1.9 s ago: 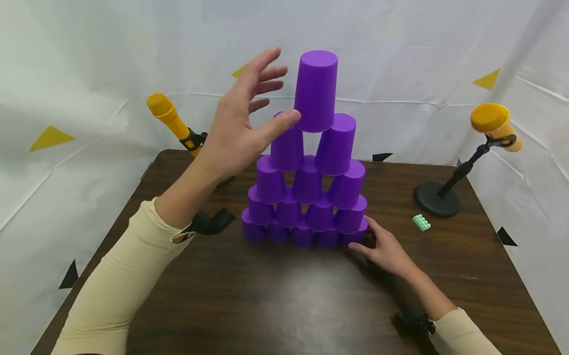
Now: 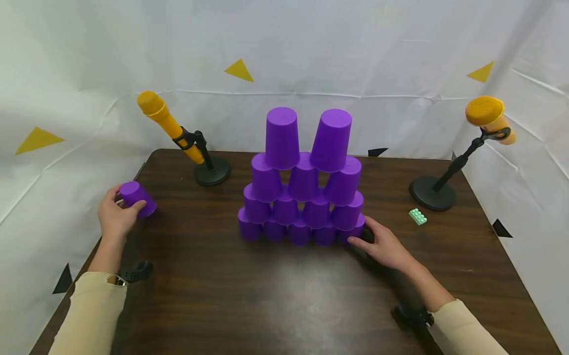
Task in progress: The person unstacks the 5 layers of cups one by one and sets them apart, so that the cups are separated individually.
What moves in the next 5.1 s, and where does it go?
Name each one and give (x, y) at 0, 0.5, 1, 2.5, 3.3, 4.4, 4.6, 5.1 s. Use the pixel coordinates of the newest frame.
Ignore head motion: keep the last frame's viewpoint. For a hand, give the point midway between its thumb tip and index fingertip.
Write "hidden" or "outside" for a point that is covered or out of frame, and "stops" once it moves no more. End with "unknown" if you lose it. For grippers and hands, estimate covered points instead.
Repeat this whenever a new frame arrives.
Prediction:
purple plastic cup: (282, 138) (282, 138) (282, 138) (282, 138) (166, 162) (162, 200) stops
left hand: (142, 191) (141, 193) (139, 196) (290, 127) (172, 155) (165, 192) (164, 191) (163, 187)

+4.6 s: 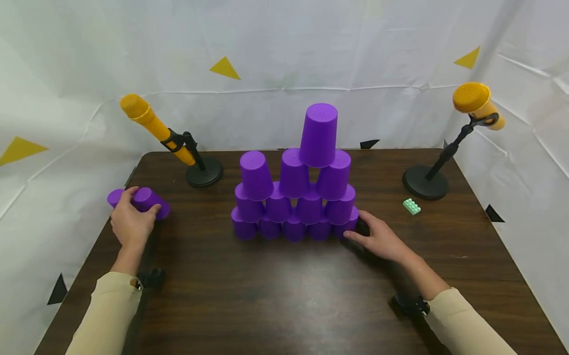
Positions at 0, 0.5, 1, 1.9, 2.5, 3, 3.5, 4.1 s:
purple plastic cup: (318, 135) (318, 135) (318, 135) (320, 134) (263, 140) (156, 180) (176, 200) (177, 202)
left hand: (155, 195) (154, 191) (189, 139) (324, 130) (265, 139) (163, 174) (182, 196) (182, 198)

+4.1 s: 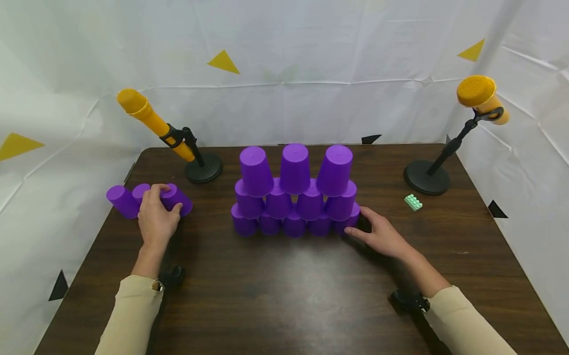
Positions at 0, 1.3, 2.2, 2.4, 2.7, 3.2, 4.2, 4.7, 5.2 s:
purple plastic cup: (256, 172) (257, 169) (202, 163) (194, 175) (200, 193) (201, 198) stops
left hand: (182, 195) (257, 166) (205, 161) (197, 172) (202, 190) (205, 195) (214, 166) (292, 161) (303, 164)

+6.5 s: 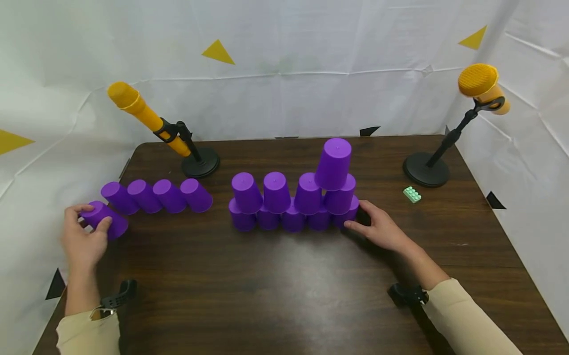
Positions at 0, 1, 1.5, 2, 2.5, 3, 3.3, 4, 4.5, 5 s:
purple plastic cup: (333, 164) (333, 164) (333, 164) (333, 164) (338, 162) (257, 188) (160, 206) (138, 218) (138, 218) (133, 215)
left hand: (110, 210) (112, 212) (176, 189) (334, 165) (345, 161) (264, 188) (168, 202) (144, 213) (145, 212) (137, 201)

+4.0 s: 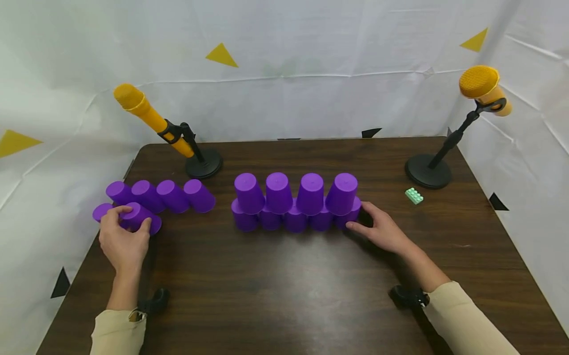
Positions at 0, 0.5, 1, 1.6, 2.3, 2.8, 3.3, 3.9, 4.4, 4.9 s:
purple plastic cup: (250, 193) (250, 193) (250, 193) (250, 193) (240, 195) (169, 214) (170, 218) (169, 216) (164, 213) (164, 213)
left hand: (148, 212) (149, 212) (142, 200) (249, 190) (244, 193) (177, 210) (176, 214) (173, 213) (196, 199) (278, 191)

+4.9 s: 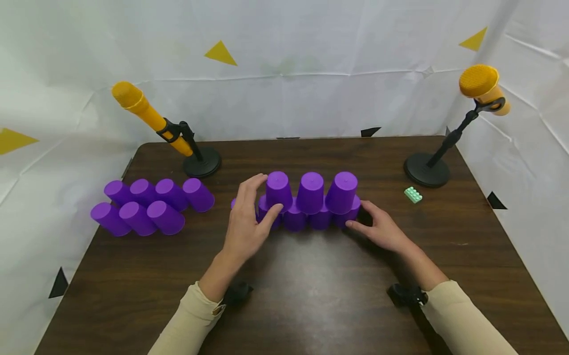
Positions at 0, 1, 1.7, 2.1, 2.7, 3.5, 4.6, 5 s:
purple plastic cup: (279, 191) (217, 201) (193, 216) stops
purple plastic cup: (310, 193) (310, 193) (310, 193) (310, 193) (310, 193) (311, 191) (132, 241) (99, 249)
left hand: (278, 190) (224, 200) (199, 214) (198, 213) (235, 198) (319, 190) (136, 233) (106, 241)

